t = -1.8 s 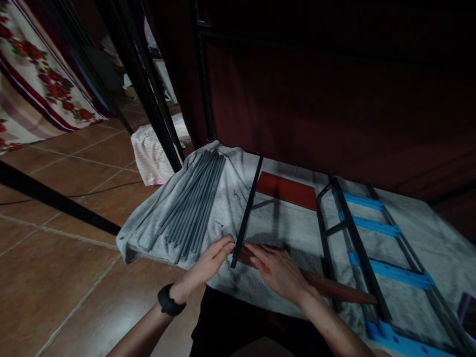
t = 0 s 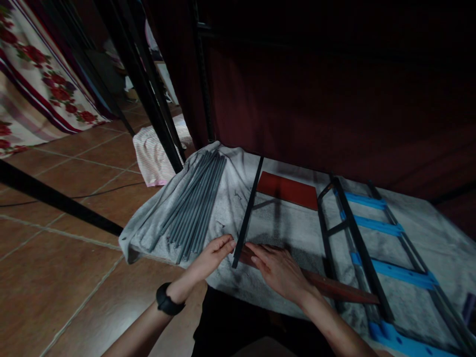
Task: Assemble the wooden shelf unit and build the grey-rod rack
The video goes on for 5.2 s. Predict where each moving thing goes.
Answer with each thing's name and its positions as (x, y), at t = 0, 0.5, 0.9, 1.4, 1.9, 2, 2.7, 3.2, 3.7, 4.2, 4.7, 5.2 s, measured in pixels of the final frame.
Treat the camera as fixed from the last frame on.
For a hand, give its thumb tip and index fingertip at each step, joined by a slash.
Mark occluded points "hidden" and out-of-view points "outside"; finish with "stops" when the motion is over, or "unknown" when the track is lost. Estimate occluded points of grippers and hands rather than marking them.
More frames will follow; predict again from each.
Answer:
small dark screw: (222, 224) (222, 224) (222, 224) (222, 220) (276, 268) (314, 289) (443, 313) (408, 298) (414, 306) (411, 303) (409, 302) (403, 299)
left hand: (236, 242)/(231, 253) (235, 246)/(237, 250) (237, 244)/(234, 252) (218, 229)/(225, 226) (268, 262)/(267, 262) (304, 293)/(313, 300) (369, 300)/(376, 284) (364, 295)/(382, 284) (367, 294)/(372, 293) (364, 291)/(369, 290) (371, 293)/(374, 294) (372, 293)/(375, 294)
right hand: (255, 258)/(243, 246) (255, 259)/(243, 246) (255, 258)/(243, 247) (270, 268)/(257, 250) (308, 287)/(297, 268) (315, 290)/(303, 277) (440, 310)/(415, 304) (400, 295)/(387, 293) (406, 300)/(392, 303) (402, 298)/(387, 298) (401, 298)/(384, 298) (394, 295)/(381, 297)

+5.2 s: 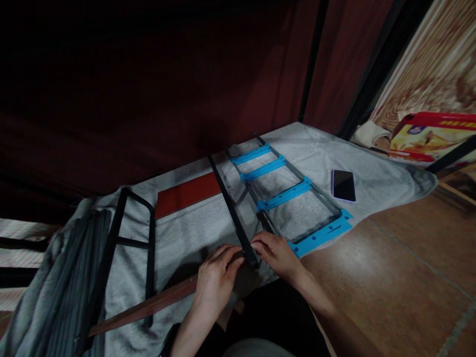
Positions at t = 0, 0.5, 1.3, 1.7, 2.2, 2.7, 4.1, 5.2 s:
left hand: (238, 257)/(244, 253) (239, 256)/(244, 253) (238, 259)/(250, 241) (238, 260)/(250, 242) (252, 271)/(250, 241) stops

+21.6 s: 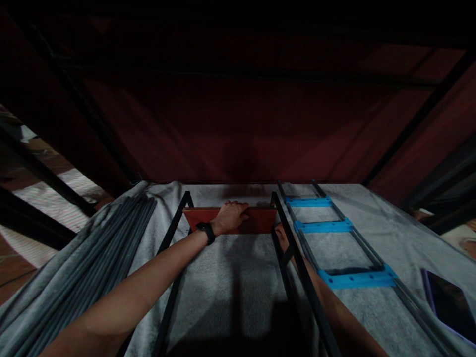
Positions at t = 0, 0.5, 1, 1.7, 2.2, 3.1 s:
left hand: (247, 217)/(246, 212) (247, 217)/(247, 212) (220, 220)/(224, 213) (168, 221)/(177, 219) unknown

